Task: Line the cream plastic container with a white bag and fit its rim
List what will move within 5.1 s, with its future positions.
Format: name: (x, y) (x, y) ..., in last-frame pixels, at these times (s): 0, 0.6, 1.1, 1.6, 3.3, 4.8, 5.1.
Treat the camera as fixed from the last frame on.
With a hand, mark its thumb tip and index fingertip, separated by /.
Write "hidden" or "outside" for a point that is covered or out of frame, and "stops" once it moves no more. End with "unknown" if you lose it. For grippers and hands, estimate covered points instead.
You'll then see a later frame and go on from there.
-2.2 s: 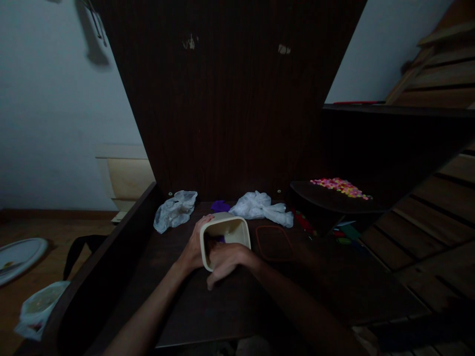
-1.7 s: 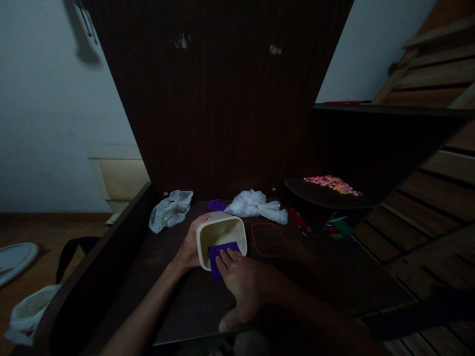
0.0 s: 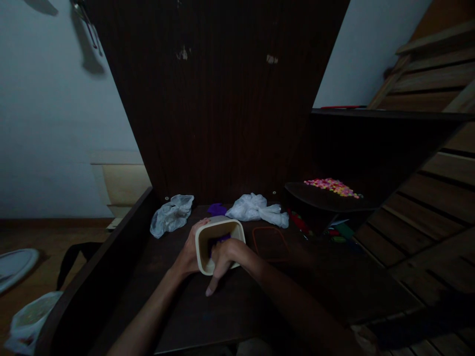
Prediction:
purple cloth: (221, 240) (215, 265) (221, 241) (212, 264) (220, 242) hidden (213, 259)
right hand: (208, 304)/(212, 268) (222, 354)/(206, 264) (211, 305)/(213, 270) (212, 346)/(202, 264) (212, 308)/(209, 266) unknown

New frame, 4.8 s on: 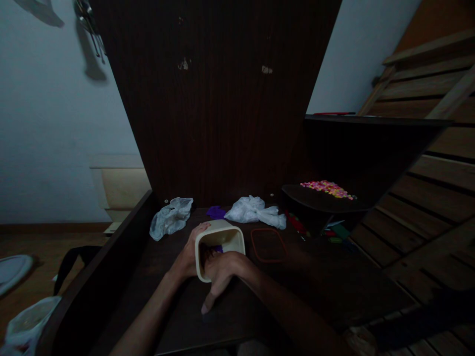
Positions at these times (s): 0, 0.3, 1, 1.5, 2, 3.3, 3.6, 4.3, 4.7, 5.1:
cream plastic container: (220, 248) (220, 247) (227, 232) (219, 240) (219, 243) (220, 246) stops
purple cloth: hidden (213, 260) (213, 241) (203, 246) (211, 254) (219, 243) (217, 248) (217, 250) (217, 251) (222, 255)

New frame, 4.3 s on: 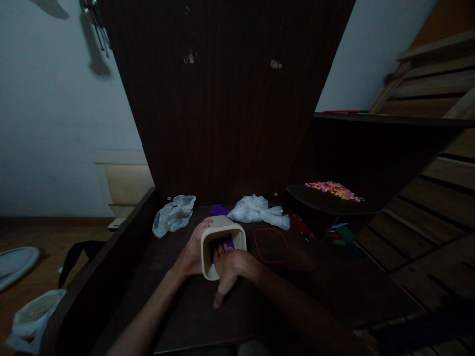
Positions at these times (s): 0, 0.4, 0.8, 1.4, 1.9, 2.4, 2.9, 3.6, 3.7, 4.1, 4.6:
left hand: (219, 262)/(210, 227) (216, 252)/(210, 226) (219, 263)/(211, 226) (217, 253)/(210, 224) (217, 259)/(209, 223) (217, 252)/(211, 223) (218, 259)/(210, 223) (215, 254)/(210, 222) stops

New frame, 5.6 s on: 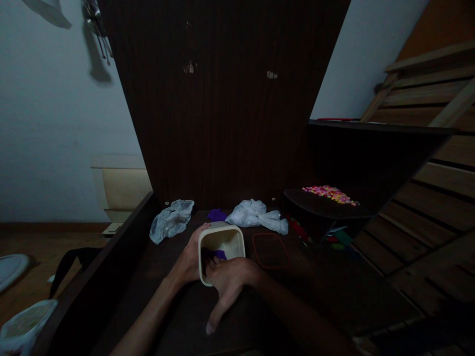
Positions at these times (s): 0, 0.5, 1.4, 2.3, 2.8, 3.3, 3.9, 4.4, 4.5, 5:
purple cloth: (217, 255) (226, 259) (206, 253) (217, 245) (225, 259) (220, 245) (225, 256) (219, 248) (220, 250) (224, 251)
left hand: (214, 259)/(210, 231) (222, 264)/(220, 222) (216, 259)/(209, 227) (217, 265)/(211, 229) (217, 266)/(212, 230) stops
right hand: (210, 340)/(201, 267) (230, 294)/(217, 266) (210, 270)/(203, 263) (200, 306)/(202, 270) (218, 339)/(214, 266) (208, 313)/(211, 277) (223, 338)/(215, 262) (212, 320)/(210, 277) (215, 327)/(207, 268) (222, 320)/(211, 259)

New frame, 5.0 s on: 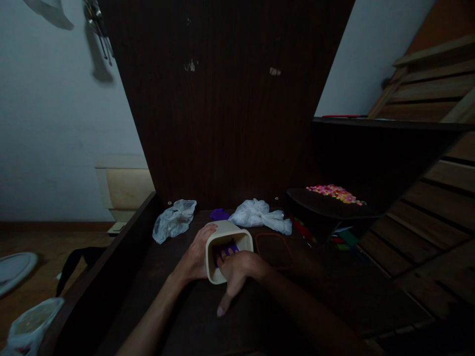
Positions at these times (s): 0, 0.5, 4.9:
right hand: (225, 322)/(213, 260) (227, 343)/(211, 268) (208, 263)/(209, 261)

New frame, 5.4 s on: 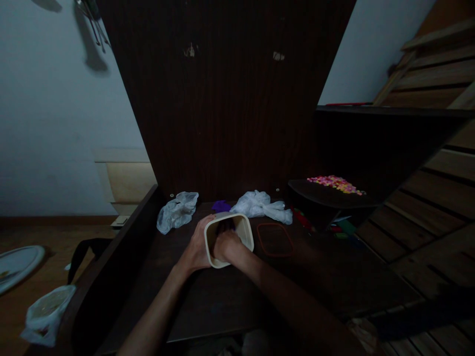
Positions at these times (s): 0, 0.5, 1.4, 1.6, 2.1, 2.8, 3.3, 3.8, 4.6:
purple cloth: (226, 226) hidden hidden hidden (218, 237) (229, 212) (221, 199) (217, 206) (219, 202)
left hand: (225, 259)/(216, 220) (225, 256)/(215, 219) (224, 256)/(214, 218) (223, 253)/(214, 219) (220, 250)/(214, 219) (222, 258)/(213, 221) (228, 266)/(222, 223) (227, 260)/(219, 220) (224, 253)/(213, 223)

